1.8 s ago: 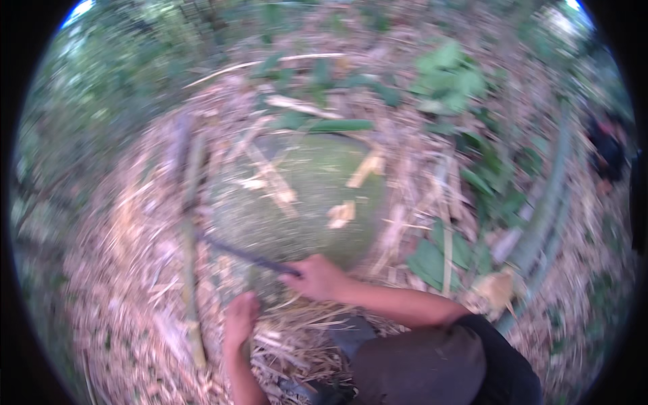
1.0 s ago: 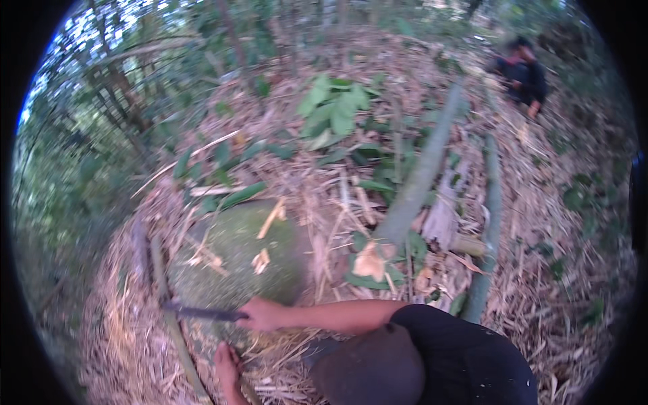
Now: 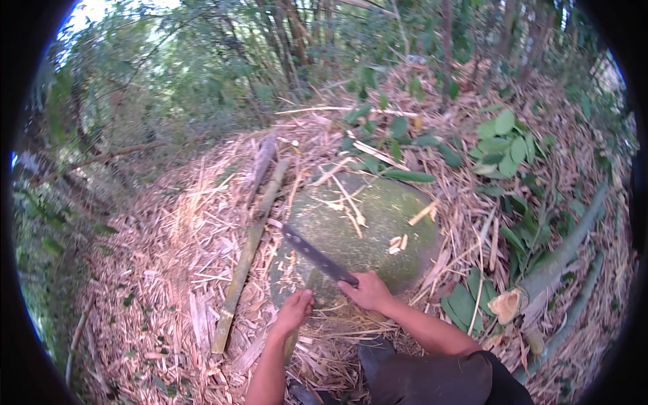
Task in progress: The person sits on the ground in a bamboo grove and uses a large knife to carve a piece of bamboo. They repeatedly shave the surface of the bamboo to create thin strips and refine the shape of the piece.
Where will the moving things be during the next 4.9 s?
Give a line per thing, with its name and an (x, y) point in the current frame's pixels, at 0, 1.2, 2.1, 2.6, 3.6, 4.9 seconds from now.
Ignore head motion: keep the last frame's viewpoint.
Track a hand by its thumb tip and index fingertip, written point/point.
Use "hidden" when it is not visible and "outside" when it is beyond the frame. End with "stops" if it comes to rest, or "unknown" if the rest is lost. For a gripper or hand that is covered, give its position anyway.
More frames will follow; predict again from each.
large knife with wooden handle: (329, 267) (319, 255) (328, 259) (327, 263) (322, 263) (322, 254)
thin flat bamboo strip: (291, 342) (276, 320) (280, 313) (278, 316) (288, 319) (295, 313)
left hand: (308, 292)/(312, 305) (307, 280)/(300, 291) (310, 280)/(303, 288) (308, 280)/(301, 289) (313, 283)/(307, 288) (317, 276)/(312, 283)
right hand: (341, 285)/(343, 281) (338, 277)/(333, 262) (340, 274)/(337, 266) (338, 277)/(336, 269) (343, 277)/(336, 266) (344, 268)/(346, 262)

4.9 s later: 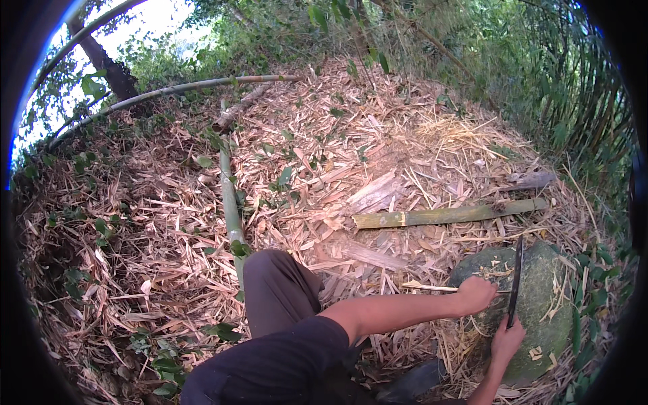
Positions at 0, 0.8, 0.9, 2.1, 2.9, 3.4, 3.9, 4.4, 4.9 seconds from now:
thin flat bamboo strip: (452, 290) (447, 289) (447, 288) (453, 281) (454, 281) (455, 277) (455, 280) (453, 288) (452, 291)
right hand: (509, 316)/(511, 315) (504, 315)/(507, 314) (503, 315)/(506, 315) (512, 315)/(516, 307) (508, 315)/(513, 307) (512, 313)/(505, 322) (515, 315)/(518, 310) (518, 309)/(525, 299) (511, 314)/(514, 310)

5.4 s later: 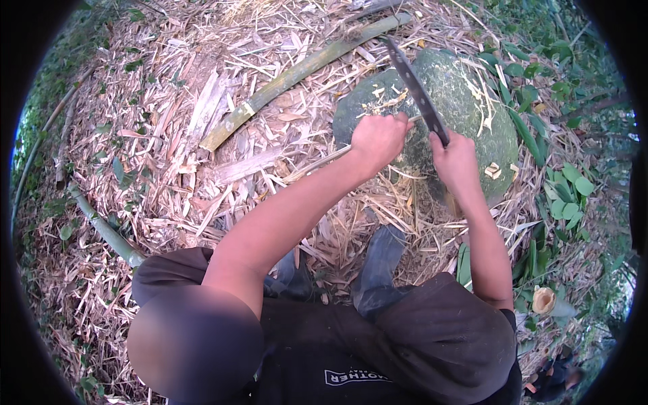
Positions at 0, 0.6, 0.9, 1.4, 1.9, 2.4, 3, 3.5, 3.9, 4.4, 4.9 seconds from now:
large knife with wooden handle: (430, 114) (428, 117) (430, 113) (430, 120) (440, 128) (461, 141) (478, 147) (484, 149) stops
thin flat bamboo strip: (346, 150) (345, 148) (341, 143) (344, 147) (404, 111) (400, 117) (395, 143) (340, 179) (318, 180) (313, 244) (302, 228)
left hand: (412, 126)/(394, 127) (409, 126)/(394, 127) (408, 125)/(391, 125) (413, 128)/(396, 130) (404, 112)/(387, 123) (398, 119)/(375, 135) (392, 148)/(387, 159) (404, 170)/(393, 165) (400, 180)/(388, 175) (374, 215)/(366, 214) (382, 231)/(369, 227)
right hand: (434, 136)/(435, 137) (434, 136)/(437, 137) (436, 134)/(440, 148) (437, 139)/(440, 147) (442, 149)/(443, 156) (458, 151)/(453, 152) (484, 164)/(500, 164) (451, 165)/(457, 142) (417, 182)/(420, 177) (386, 215)/(395, 217) (394, 230)/(391, 235)

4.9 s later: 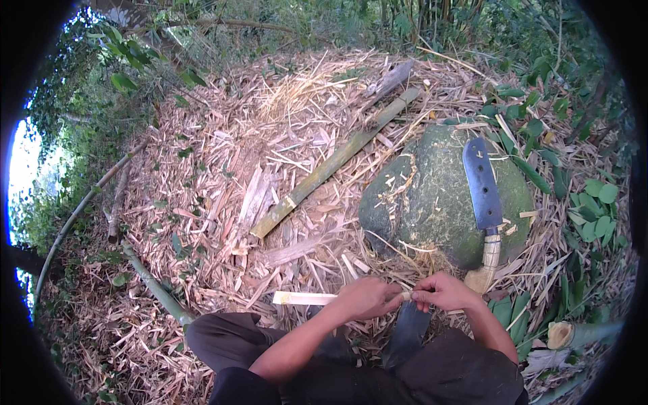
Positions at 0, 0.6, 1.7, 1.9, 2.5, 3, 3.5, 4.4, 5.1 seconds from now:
large knife with wooden handle: (487, 207) (487, 207) (486, 209) (483, 213) (450, 209) (440, 211) (442, 199) (440, 197) (436, 199)
thin flat bamboo strip: (334, 300) (348, 314) (397, 214) (404, 207) (356, 222) (360, 225) (363, 219) stops
left hand: (401, 298)/(392, 297) (372, 263)/(378, 279) (391, 224)/(388, 221) (400, 211)/(393, 213) (403, 204)/(396, 199) (417, 204)/(405, 204) stops
right hand: (413, 297)/(413, 302) (402, 328)/(404, 323) (482, 248)/(494, 242) (479, 250)/(481, 241) (457, 245)/(465, 229) (448, 239)/(457, 226) (441, 224)/(447, 212) (446, 221)/(454, 219) (442, 225)/(447, 218)

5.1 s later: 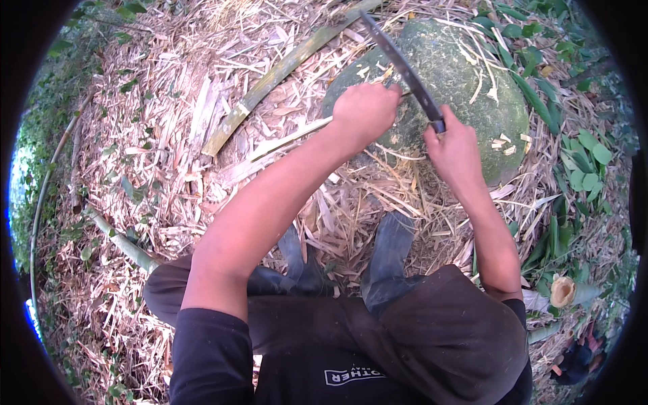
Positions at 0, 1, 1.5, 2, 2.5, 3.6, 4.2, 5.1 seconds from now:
large knife with wooden handle: (423, 97) (422, 101) (420, 101) (420, 100) (424, 103) (448, 107) (432, 104) (442, 95)
thin flat bamboo strip: (329, 120) (330, 129) (328, 132) (323, 136) (325, 130) (340, 127) (341, 129) (336, 135)
left hand: (401, 98)/(387, 98) (402, 107)/(387, 105) (400, 109)/(387, 107) (396, 107)/(384, 108) (396, 104)/(381, 111) (391, 107)/(391, 103) (396, 106)/(392, 100) (394, 107)/(384, 110)
right hand: (432, 129)/(437, 121) (428, 135)/(437, 131) (423, 129)/(437, 134) (425, 130)/(434, 132) (425, 132)/(431, 129) (444, 130)/(451, 124) (436, 126)/(437, 116) (438, 120)/(444, 109)

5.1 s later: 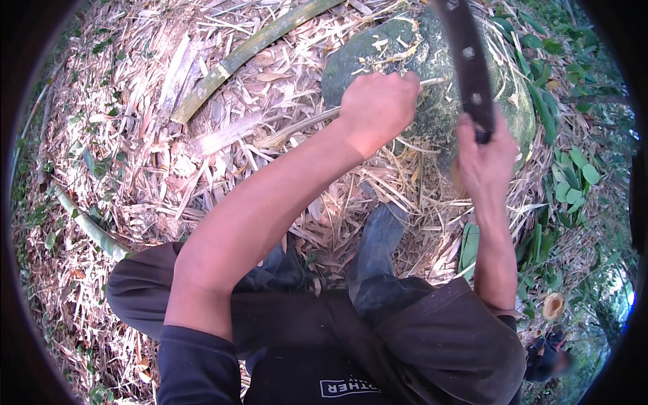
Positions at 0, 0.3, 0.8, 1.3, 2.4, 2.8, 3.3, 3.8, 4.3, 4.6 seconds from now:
large knife with wooden handle: (475, 91) (446, 84) (443, 88) (479, 93) (452, 95) (452, 92) (450, 91) (477, 92) (459, 93) (461, 94)
thin flat bamboo strip: (340, 110) (343, 111) (339, 109) (342, 107) (341, 100) (346, 97) (346, 98) (337, 100) (332, 101) (335, 95)
right hand: (467, 117)/(472, 106) (450, 116)/(458, 113) (454, 119)/(460, 111) (467, 122)/(470, 110) (457, 117)/(462, 107) (459, 113)/(465, 104) (455, 113)/(457, 102) (466, 112)/(466, 99) (459, 115)/(460, 101) (457, 114)/(456, 111)

